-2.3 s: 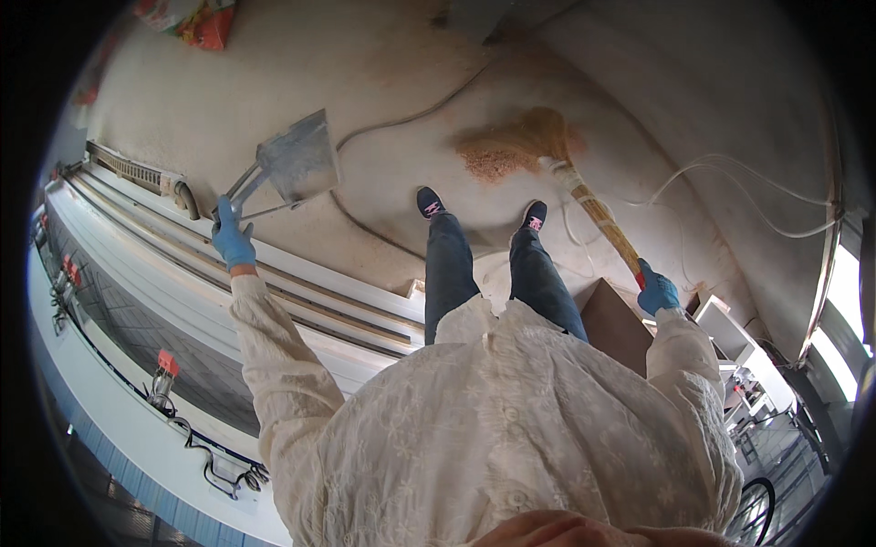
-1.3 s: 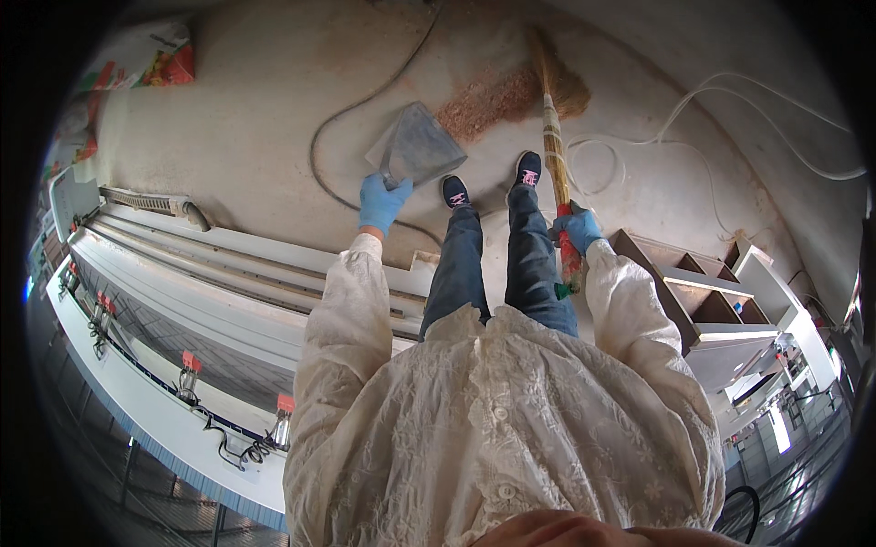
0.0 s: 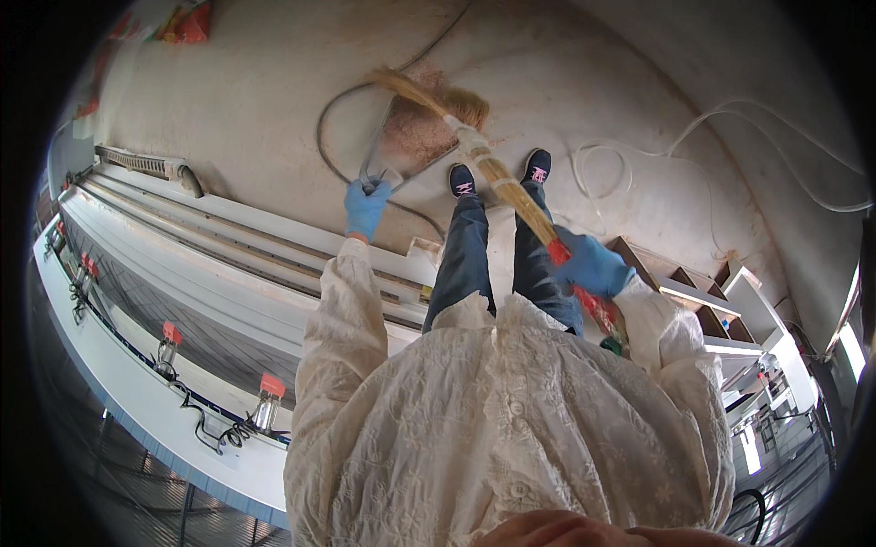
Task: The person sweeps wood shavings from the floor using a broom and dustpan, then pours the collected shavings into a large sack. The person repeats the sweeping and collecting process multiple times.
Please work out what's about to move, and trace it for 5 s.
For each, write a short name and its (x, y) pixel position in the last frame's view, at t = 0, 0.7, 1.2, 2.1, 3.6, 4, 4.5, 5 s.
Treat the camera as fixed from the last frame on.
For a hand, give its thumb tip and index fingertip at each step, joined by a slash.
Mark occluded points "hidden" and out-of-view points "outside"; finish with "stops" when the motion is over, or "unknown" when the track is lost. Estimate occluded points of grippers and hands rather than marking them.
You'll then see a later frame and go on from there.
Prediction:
straw broom: (486, 161) (523, 163) (548, 180) (481, 232) (590, 48) (411, 112) (338, 210) (284, 172)
long-handled metal dustpan: (411, 137) (408, 178) (418, 186) (401, 189) (362, 240) (288, 247) (184, 271) (206, 258)
left hand: (386, 183)/(379, 183) (390, 222)/(384, 227) (405, 221)/(397, 224) (357, 230)/(355, 231) (322, 343)/(319, 340) (281, 341)/(276, 334) (232, 428)/(225, 412) (243, 426)/(243, 411)
right hand: (558, 271)/(556, 240) (579, 238)/(578, 217) (566, 268)/(570, 247) (576, 315)/(563, 296) (684, 137)/(677, 130) (536, 142)/(526, 123) (377, 180)/(383, 182) (299, 156)/(304, 156)

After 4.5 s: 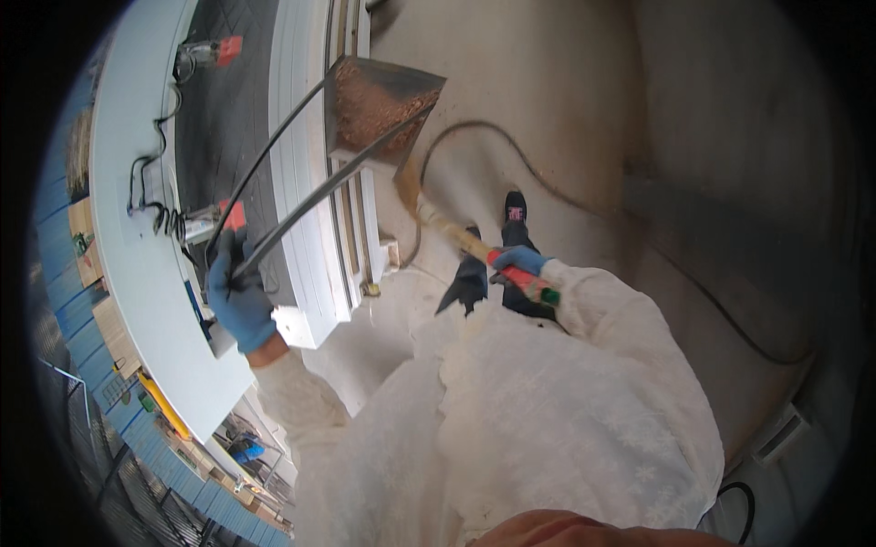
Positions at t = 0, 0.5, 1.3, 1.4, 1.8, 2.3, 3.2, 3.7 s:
straw broom: (452, 230) (456, 148) (577, 155) (568, 163) (579, 156) (494, 206) (591, 211) (547, 82)
long-handled metal dustpan: (376, 115) (380, 122) (430, 98) (435, 88) (451, 83) (437, 110) (407, 139) (410, 86)
left hand: (220, 259)/(225, 233) (238, 276)/(242, 254) (265, 199)/(273, 179) (268, 185)/(276, 166) (273, 165)/(281, 151) (262, 190)/(270, 172) (252, 204)/(259, 188) (254, 156)/(263, 144)
right hand: (496, 265)/(489, 261) (478, 165)/(477, 165) (627, 223)/(617, 210) (621, 224)/(611, 213) (608, 230)/(602, 214) (526, 245)/(521, 232) (562, 243)/(563, 243) (539, 105)/(535, 106)

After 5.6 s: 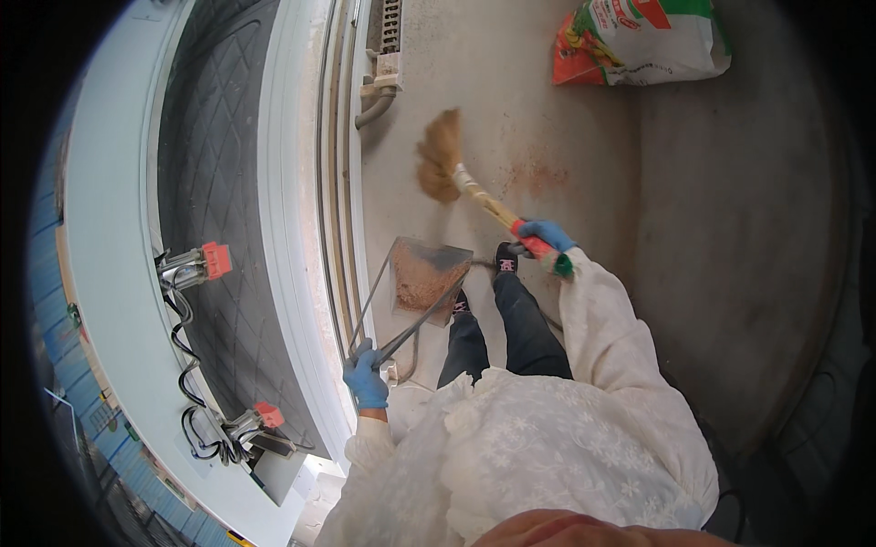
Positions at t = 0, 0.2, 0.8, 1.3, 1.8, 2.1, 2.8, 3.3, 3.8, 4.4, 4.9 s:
straw broom: (474, 189) (521, 192) (577, 156) (556, 226) (599, 225) (538, 222) (566, 243) (489, 254) (510, 262) (634, 314) (613, 280)
long-handled metal dustpan: (426, 279) (434, 258) (453, 239) (465, 231) (483, 211) (483, 207) (461, 214) (429, 267) (462, 263) (594, 206) (635, 86)
left hand: (368, 354)/(365, 344) (380, 339)/(376, 328) (394, 296)/(391, 284) (425, 255)/(422, 250) (461, 213)/(447, 220) (472, 204)/(456, 207) (415, 234)/(413, 227) (266, 372)/(269, 352) (252, 365)/(258, 330) (340, 205)/(369, 163) outside
right hand: (515, 231)/(506, 227) (569, 254)/(560, 250) (589, 239)/(593, 213) (584, 314)/(586, 298) (580, 295)/(586, 283) (541, 308)/(538, 294) (604, 349)/(594, 324) (525, 313)/(510, 303) (533, 311)/(530, 305) (624, 358)/(621, 358) (592, 320)/(591, 320)

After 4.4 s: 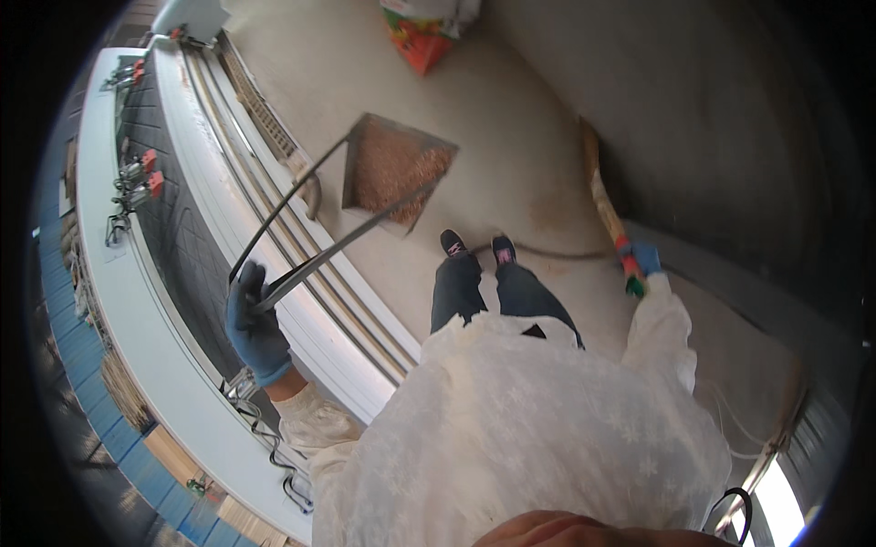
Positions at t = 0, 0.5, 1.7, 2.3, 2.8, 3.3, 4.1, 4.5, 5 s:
straw broom: (602, 202) (560, 189) (549, 159) (537, 140) (535, 133) (535, 138) (549, 113) (514, 72) (441, 72)
long-handled metal dustpan: (393, 174) (288, 124) outside outside outside outside outside outside (244, 117)
left hand: (237, 294)/(243, 267) (189, 66)/(189, 74) unknown
right hand: (622, 247)/(621, 249) (566, 234)/(567, 234) (514, 204)/(520, 205) (502, 171)/(507, 166) (507, 167)/(509, 161) (512, 172)/(515, 169) (561, 135)/(559, 139) (549, 109)/(552, 112) (451, 91)/(463, 89)

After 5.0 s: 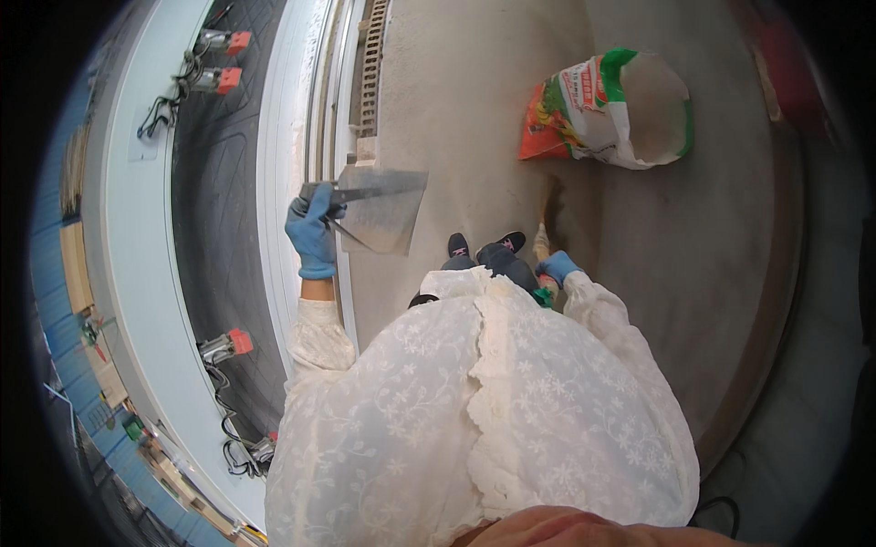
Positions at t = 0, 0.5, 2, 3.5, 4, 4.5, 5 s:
straw broom: (542, 241) (465, 194) (418, 43) (472, 52) (457, 100) (451, 23) (498, 27)
long-handled metal dustpan: (378, 208) (362, 272) (425, 241) (355, 43) (332, 26) (358, 13) outside
left hand: (325, 187)/(328, 187) (311, 269)/(317, 274) (383, 336)/(394, 337) (279, 92)/(286, 100) (278, 58)/(283, 61) (276, 37)/(283, 44) outside
right hand: (535, 267)/(544, 267) (498, 252)/(493, 239) (469, 52)/(463, 52) (525, 110)/(529, 116) (440, 108)/(434, 113) (447, 56)/(447, 60) (473, 40)/(469, 41)

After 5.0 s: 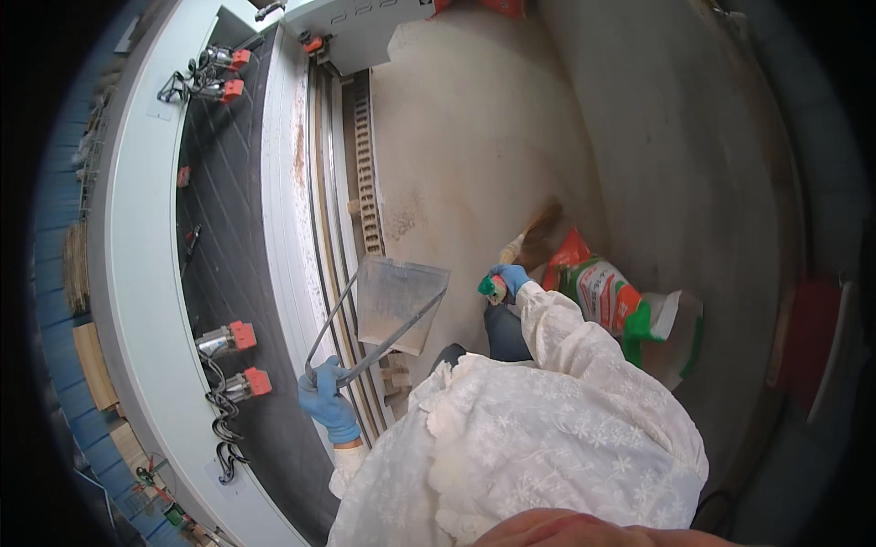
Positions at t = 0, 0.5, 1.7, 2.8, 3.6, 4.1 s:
straw broom: (513, 250) (507, 148) (499, 3) outside outside outside
long-handled metal dustpan: (397, 305) (404, 192) (436, 102) (462, 63) (456, 80) (450, 85)
left hand: (322, 367)/(334, 372) (322, 218)/(330, 226) (382, 129)/(385, 137) (440, 61)/(451, 71) (467, 78)/(480, 83) (459, 77)/(473, 88)
right hand: (490, 276)/(485, 275) (532, 187)/(532, 191) (547, 25)/(542, 26) outside outside outside

